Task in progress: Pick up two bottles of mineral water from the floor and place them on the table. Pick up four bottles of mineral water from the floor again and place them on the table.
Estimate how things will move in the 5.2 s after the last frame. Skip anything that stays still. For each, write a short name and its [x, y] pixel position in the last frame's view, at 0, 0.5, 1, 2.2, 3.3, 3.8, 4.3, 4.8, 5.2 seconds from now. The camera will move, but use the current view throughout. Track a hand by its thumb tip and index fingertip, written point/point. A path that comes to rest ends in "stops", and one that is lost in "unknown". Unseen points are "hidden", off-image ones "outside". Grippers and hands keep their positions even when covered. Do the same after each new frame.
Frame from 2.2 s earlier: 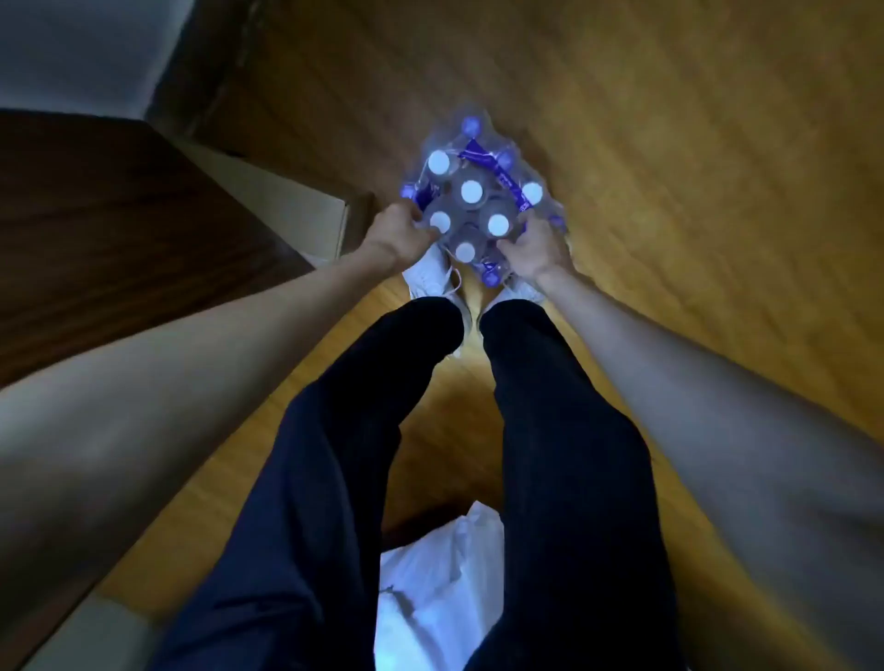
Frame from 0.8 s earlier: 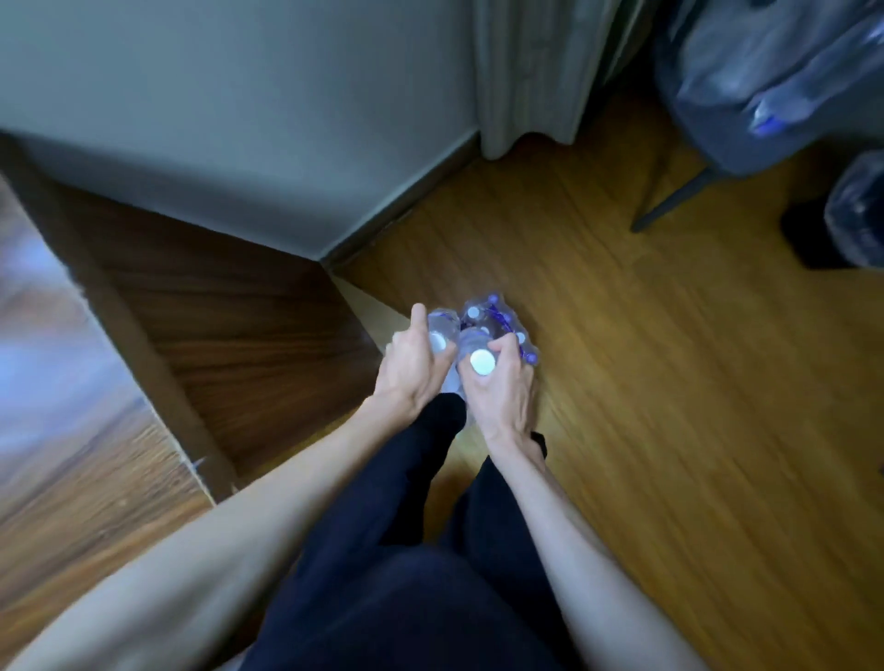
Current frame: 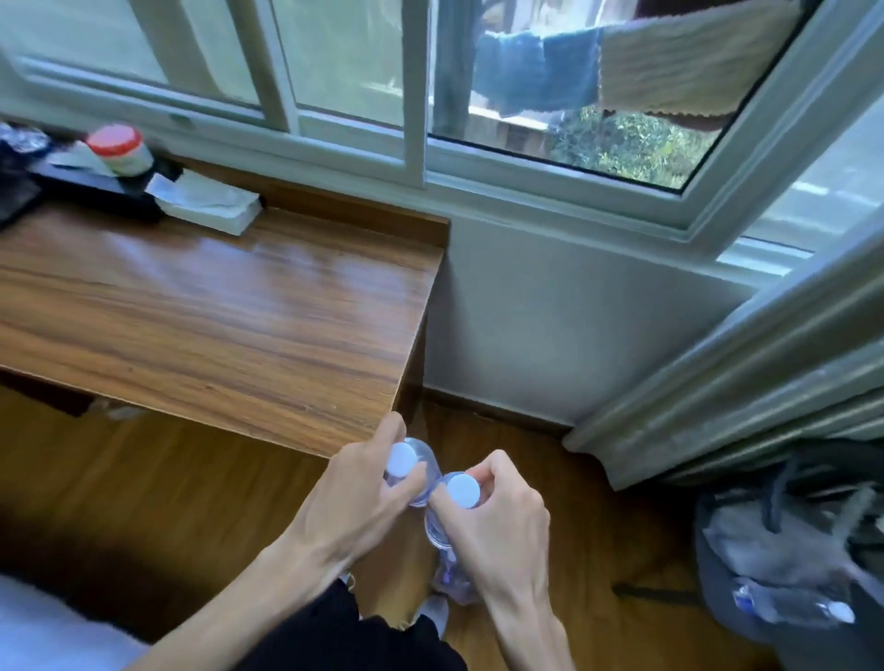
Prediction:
clear water bottle with white cap and blue label: [413, 468] [157, 391] outside outside [10, 181] [12, 177] stops
clear water bottle with white cap and blue label: [450, 509] [213, 411] [50, 345] [14, 227] [46, 187] [57, 190] [52, 186] stops
left hand: [425, 459]/[407, 449] [80, 363]/[43, 367] outside outside outside outside outside outside outside/[28, 162]
right hand: [427, 486]/[463, 491] [104, 370]/[153, 367] outside outside outside outside outside outside/[9, 140] [21, 220]/[84, 212]

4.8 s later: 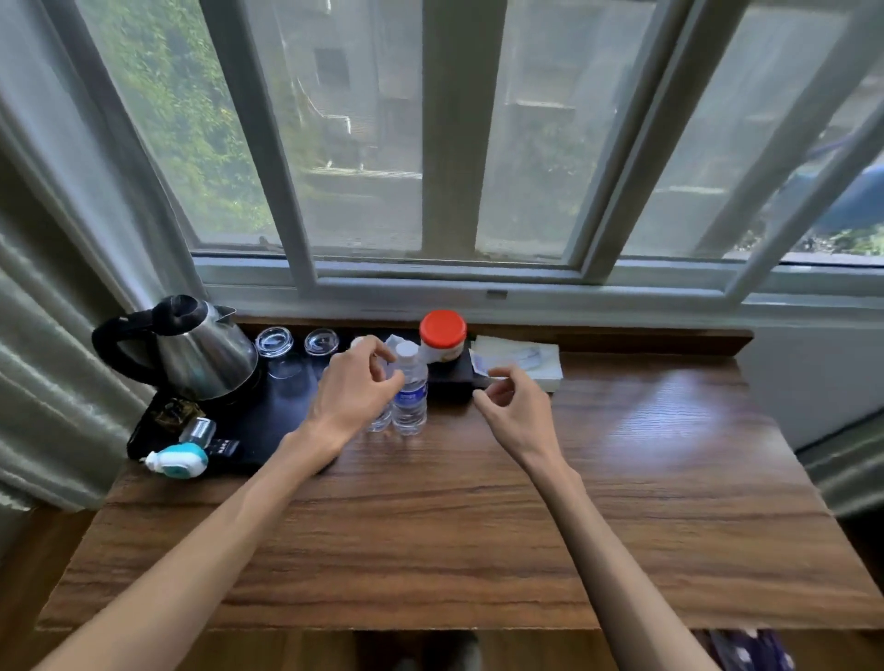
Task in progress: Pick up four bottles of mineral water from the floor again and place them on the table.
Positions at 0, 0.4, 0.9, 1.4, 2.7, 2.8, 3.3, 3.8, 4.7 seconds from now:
clear water bottle with white cap and blue label: hidden hidden hidden hidden [874, 652] [874, 652] [840, 648] [812, 644] outside
clear water bottle with white cap and blue label: hidden hidden hidden hidden [861, 669] [861, 669] [756, 661] outside outside
left hand: [398, 373]/[392, 361] [541, 448]/[542, 400] [761, 558]/[760, 499] outside [882, 655]/[851, 633] [857, 654]/[831, 635] [761, 641]/[753, 618] [808, 650]/[791, 627] outside
right hand: [477, 393]/[487, 376] [585, 471]/[614, 440] [837, 628]/[879, 603] outside outside outside [746, 649]/[751, 651] outside/[813, 669] outside

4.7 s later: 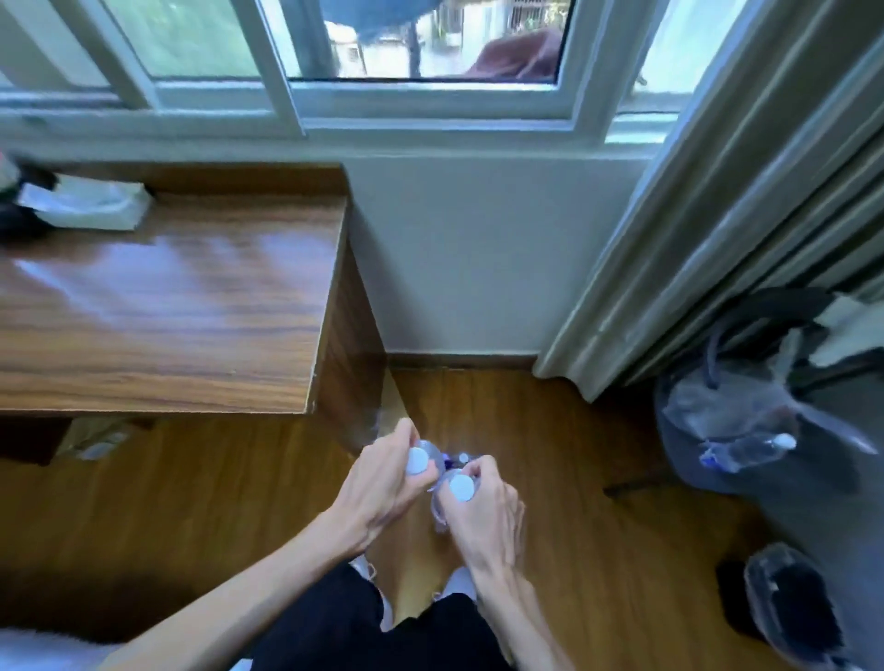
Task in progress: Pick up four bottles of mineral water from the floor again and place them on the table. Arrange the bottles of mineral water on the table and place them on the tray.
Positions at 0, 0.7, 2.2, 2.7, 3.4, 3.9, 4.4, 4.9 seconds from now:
clear water bottle with white cap and blue label: [425, 461] [18, 491] outside outside outside outside outside outside
clear water bottle with white cap and blue label: [453, 498] [106, 468] outside outside outside outside outside outside
left hand: [435, 461]/[413, 449] [111, 435]/[74, 439] outside outside outside outside outside outside
right hand: [445, 474]/[463, 472] [130, 431]/[163, 418] outside outside outside outside outside outside

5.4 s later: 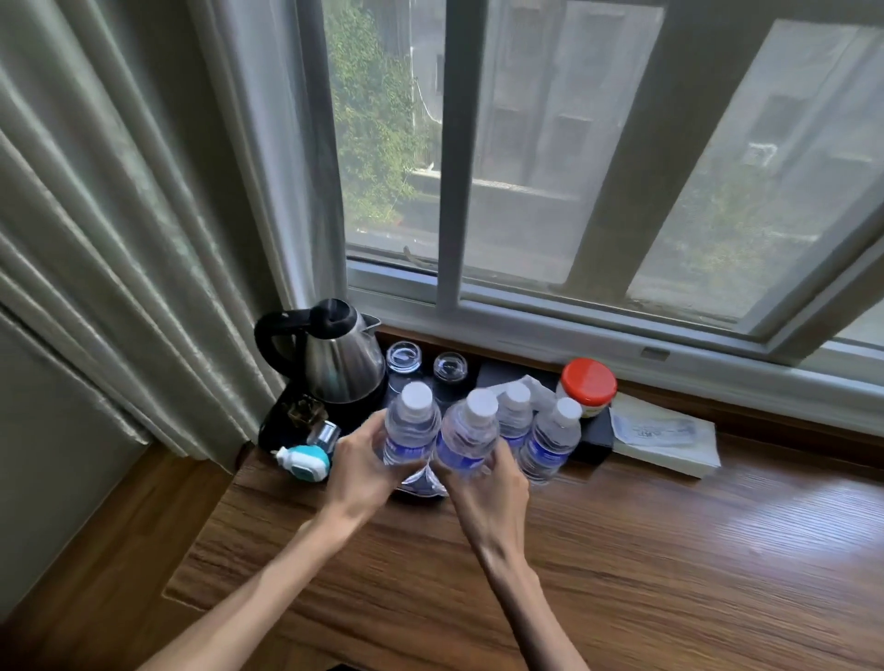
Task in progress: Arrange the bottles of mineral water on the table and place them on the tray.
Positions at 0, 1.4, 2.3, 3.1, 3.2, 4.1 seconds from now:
clear water bottle with white cap and blue label: [511, 422] [511, 422] [501, 427] [389, 414] [386, 408] [385, 399]
clear water bottle with white cap and blue label: [550, 441] [550, 441] [545, 443] [434, 419] [429, 417] [427, 410]
clear water bottle with white cap and blue label: [410, 436] [374, 351] stops
clear water bottle with white cap and blue label: [463, 441] [408, 359] stops
left hand: [434, 461]/[413, 416] [407, 444]/[381, 404] [515, 459]/[497, 428] [413, 444]/[388, 415] [412, 439]/[385, 412] [406, 433]/[379, 412]
right hand: [433, 459]/[467, 437] [412, 430]/[445, 404] [514, 460]/[541, 449] [408, 437]/[438, 424] [404, 435]/[434, 424] [399, 433]/[430, 420]

